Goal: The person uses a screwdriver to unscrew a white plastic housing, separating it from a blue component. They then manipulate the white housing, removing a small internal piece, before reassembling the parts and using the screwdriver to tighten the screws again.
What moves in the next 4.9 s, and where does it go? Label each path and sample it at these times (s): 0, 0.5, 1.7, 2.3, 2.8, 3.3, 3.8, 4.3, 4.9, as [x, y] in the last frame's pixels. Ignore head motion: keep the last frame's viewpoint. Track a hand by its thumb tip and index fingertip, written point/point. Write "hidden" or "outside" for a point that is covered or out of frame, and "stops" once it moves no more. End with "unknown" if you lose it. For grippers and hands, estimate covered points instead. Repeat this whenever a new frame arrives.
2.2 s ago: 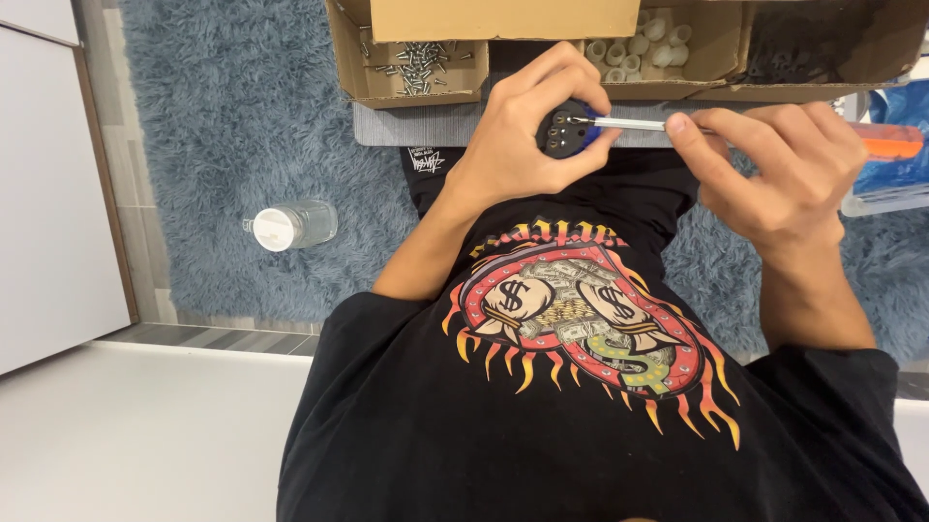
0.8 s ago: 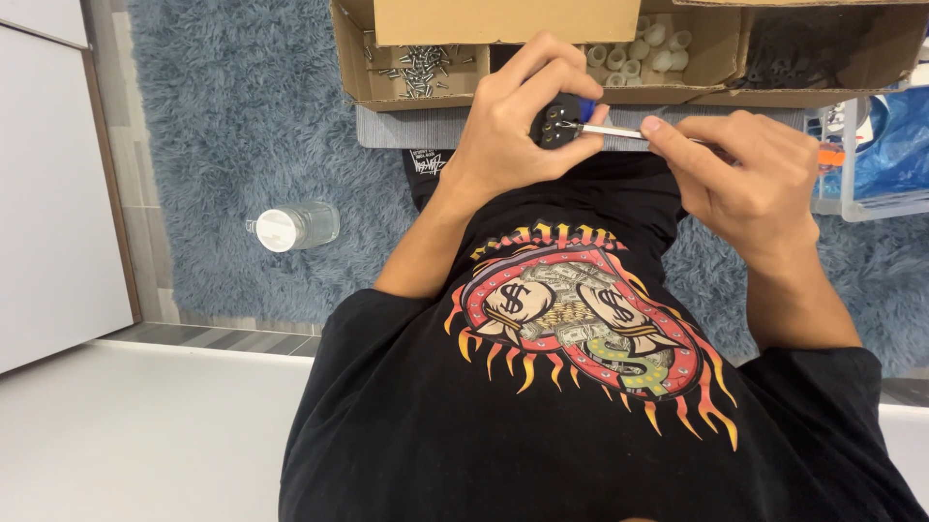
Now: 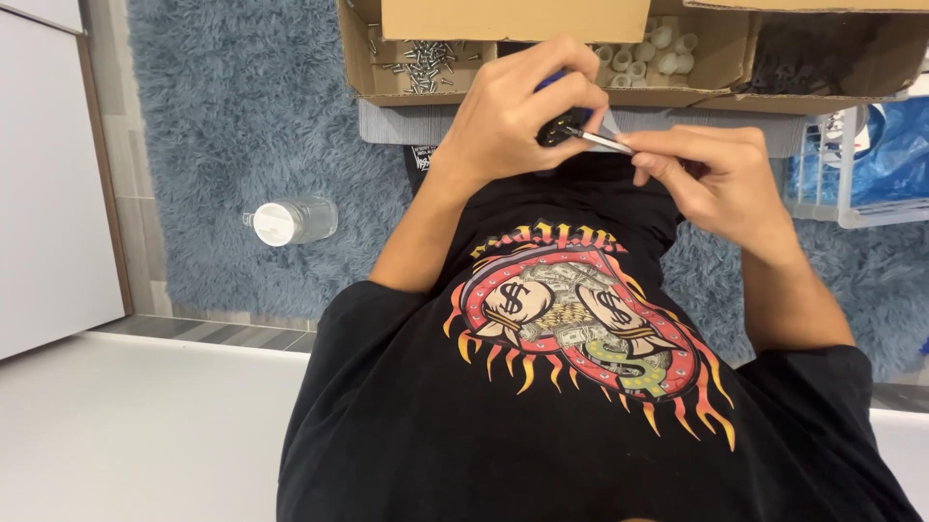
blue and black socket with flip lid: [560, 116] [554, 110] [559, 95] [548, 82] [554, 74] [551, 59] [586, 88] [592, 95] [601, 110]
orange-handled screwdriver: [675, 157] [680, 148] [693, 137] [700, 136] [699, 134] [694, 134] [662, 158] [648, 147] [656, 164]
left hand: [605, 105]/[589, 113] [599, 92]/[588, 90] [603, 72]/[587, 75] [601, 89]/[573, 44] [555, 46]/[581, 36] [560, 64]/[586, 12] [562, 44]/[631, 42] [573, 56]/[624, 47] [571, 60]/[628, 70]
right hand: [636, 153]/[622, 141] [646, 142]/[635, 130] [645, 125]/[645, 116] [672, 123]/[668, 120] [667, 119]/[666, 114] [663, 121]/[664, 115] [586, 145]/[633, 72] [587, 106]/[617, 61] [582, 154]/[622, 69]

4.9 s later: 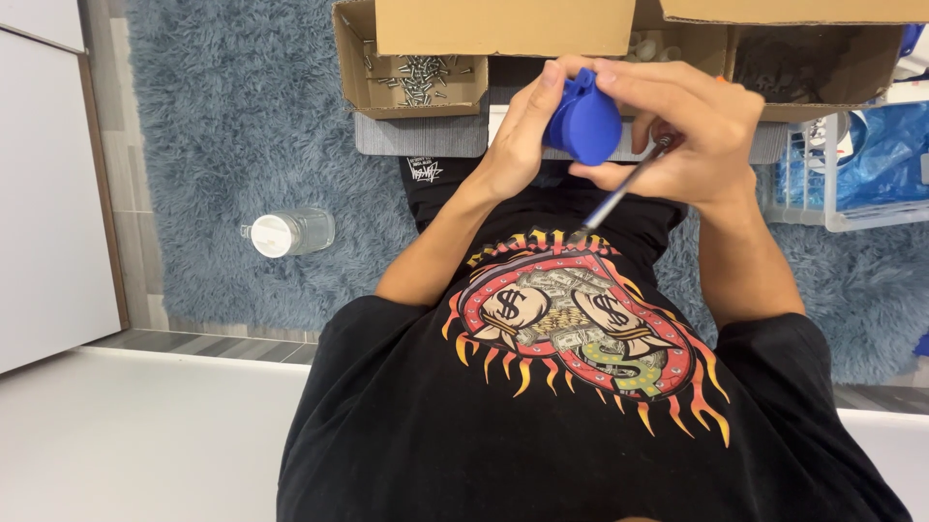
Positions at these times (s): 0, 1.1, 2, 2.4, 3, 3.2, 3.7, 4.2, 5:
blue and black socket with flip lid: [585, 119] [593, 129] [581, 99] [586, 102] [603, 96] [605, 93] [614, 88] [616, 94] [611, 99]
orange-handled screwdriver: [639, 170] [735, 91] [663, 173] [688, 149] [700, 141] [709, 142] [710, 143] [709, 148] [706, 153]
left hand: [554, 72]/[609, 81] [570, 83]/[620, 117] [591, 138]/[597, 40] [609, 124]/[589, 55] [601, 134]/[592, 46] [614, 140]/[593, 46] [596, 137]/[578, 51] [586, 128]/[584, 45] [600, 144]/[592, 68]
right hand: [568, 161]/[603, 80] [683, 100]/[630, 78] [588, 163]/[634, 80] [638, 119]/[640, 51] [644, 93]/[657, 53] [648, 92]/[666, 54] [654, 94]/[676, 56] [651, 97]/[675, 65] [653, 113]/[650, 51]

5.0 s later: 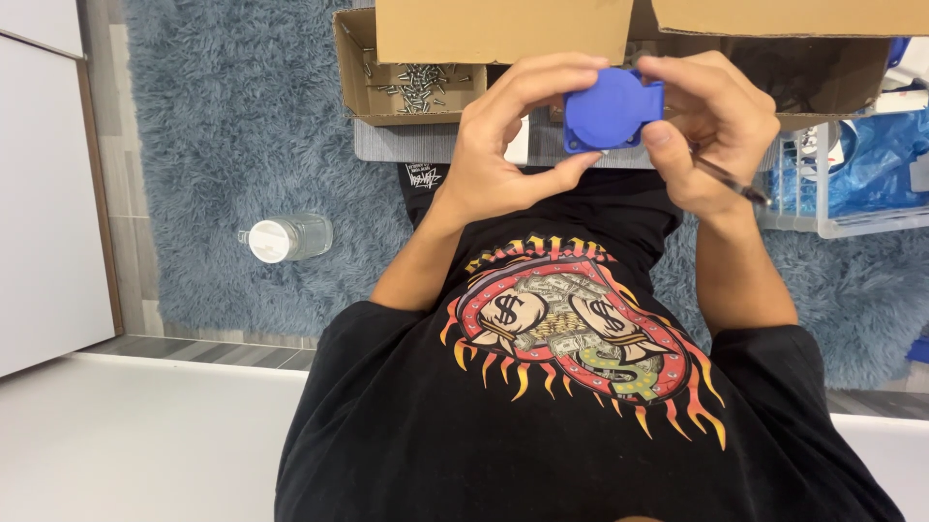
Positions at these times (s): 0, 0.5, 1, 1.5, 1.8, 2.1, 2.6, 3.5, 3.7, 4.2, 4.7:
blue and black socket with flip lid: [610, 110] [594, 113] [595, 109] [598, 106] [599, 107] [597, 95] [596, 92] [500, 2] hidden hidden hidden
orange-handled screwdriver: [703, 164] [688, 176] [696, 175] [687, 165] [687, 159] [688, 155] [698, 151] [599, 220] [597, 229] stops
left hand: [599, 155]/[591, 81] [582, 147]/[578, 56] [595, 142]/[587, 93] [595, 153]/[586, 60] [595, 145]/[587, 81] [594, 147]/[582, 49] [590, 133]/[589, 66] [521, 6]/[468, 16] [515, 10]/[461, 23] [511, 28]/[450, 48] [534, 164]/[490, 119]
right hand: [651, 124]/[646, 64] [622, 133]/[643, 98] [647, 136]/[642, 67] [632, 105]/[634, 87] [639, 122]/[642, 50] [620, 113]/[637, 67] [642, 103]/[637, 50] [582, 226]/[572, 229] [582, 230]/[582, 238] [591, 229]/[588, 228] [579, 210]/[581, 211]

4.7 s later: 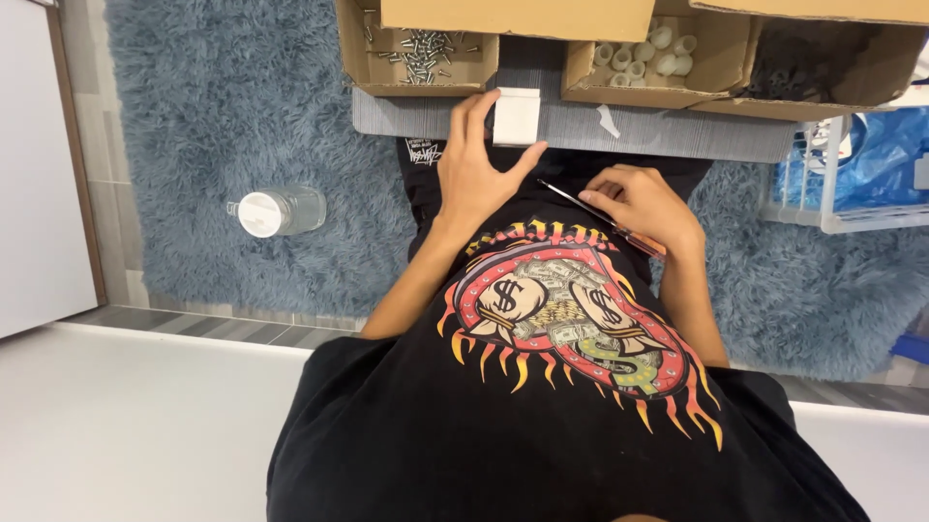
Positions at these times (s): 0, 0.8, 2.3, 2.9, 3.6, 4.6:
orange-handled screwdriver: [602, 218] [623, 212] stops
white plastic housing: [517, 117] [572, 148] [587, 170] [583, 166] [573, 170] [574, 169]
small white scrap: [608, 120] [608, 120] [608, 120] [657, 163] [592, 173] [589, 176]
left hand: [541, 145]/[497, 94] [546, 179]/[543, 108] [571, 219]/[558, 129] [570, 222]/[563, 126] [563, 220]/[569, 130] [561, 221]/[571, 133]
right hand: [583, 195]/[585, 196] [603, 172]/[608, 115] [598, 147]/[613, 124] [671, 162]/[665, 150] [589, 167]/[593, 165] [592, 170]/[589, 168]

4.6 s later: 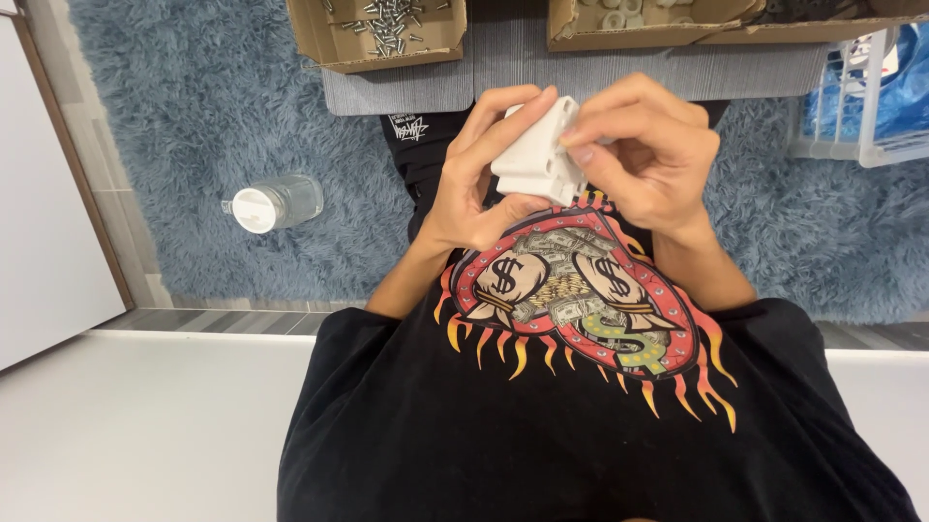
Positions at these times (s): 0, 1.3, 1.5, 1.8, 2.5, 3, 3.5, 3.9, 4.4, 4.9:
small white scrap: [569, 146] [562, 147] [596, 137] [602, 153] [586, 167] hidden hidden hidden hidden hidden
left hand: [539, 203]/[545, 98] [531, 193]/[541, 94] [516, 197]/[539, 90] [511, 198]/[533, 94] [516, 200]/[530, 93] [511, 193]/[528, 88] [511, 194]/[528, 88] [510, 192]/[527, 85] [504, 190]/[522, 83] [503, 189]/[518, 80]
right hand: [572, 140]/[568, 137] [564, 135]/[565, 132] [602, 131]/[604, 125] [613, 147]/[611, 138] [593, 163]/[584, 156] [589, 150]/[580, 148] [590, 157]/[581, 153] [590, 156]/[580, 151] [585, 149]/[576, 145] [579, 154]/[569, 150]

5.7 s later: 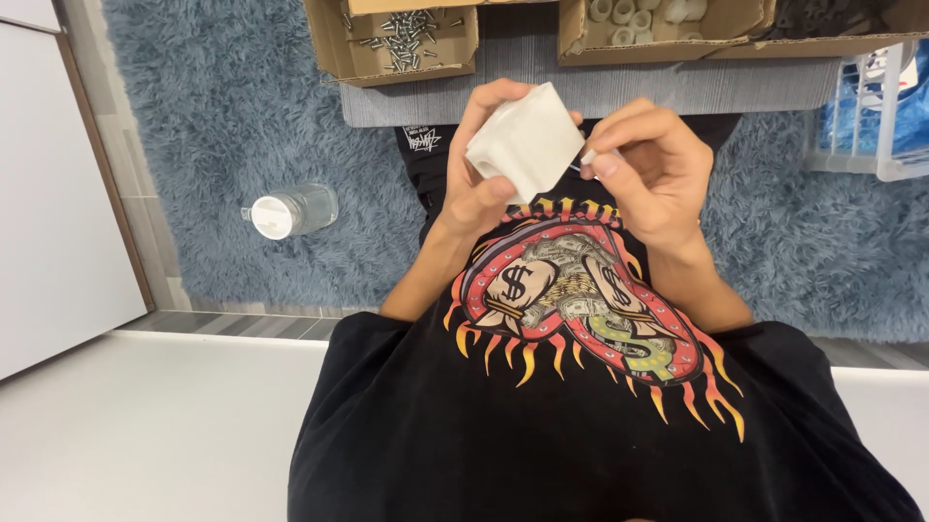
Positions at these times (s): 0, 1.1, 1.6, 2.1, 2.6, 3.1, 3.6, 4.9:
white plastic housing: [525, 142] [520, 143] [530, 147] [525, 147] [526, 145] [527, 144] [529, 142] [567, 158]
left hand: [510, 183]/[529, 96] [572, 184]/[513, 89] [580, 160]/[506, 105] [575, 152]/[495, 110] [577, 151]/[498, 112] [576, 154]/[497, 108] [579, 156]/[499, 110] [586, 224]/[546, 116]
right hand: [597, 153]/[601, 145] [609, 154]/[628, 150] [576, 153]/[587, 149] [582, 142]/[586, 145] [581, 132]/[582, 137] [575, 137]/[575, 145] [580, 138]/[576, 145] [665, 131]/[661, 125]

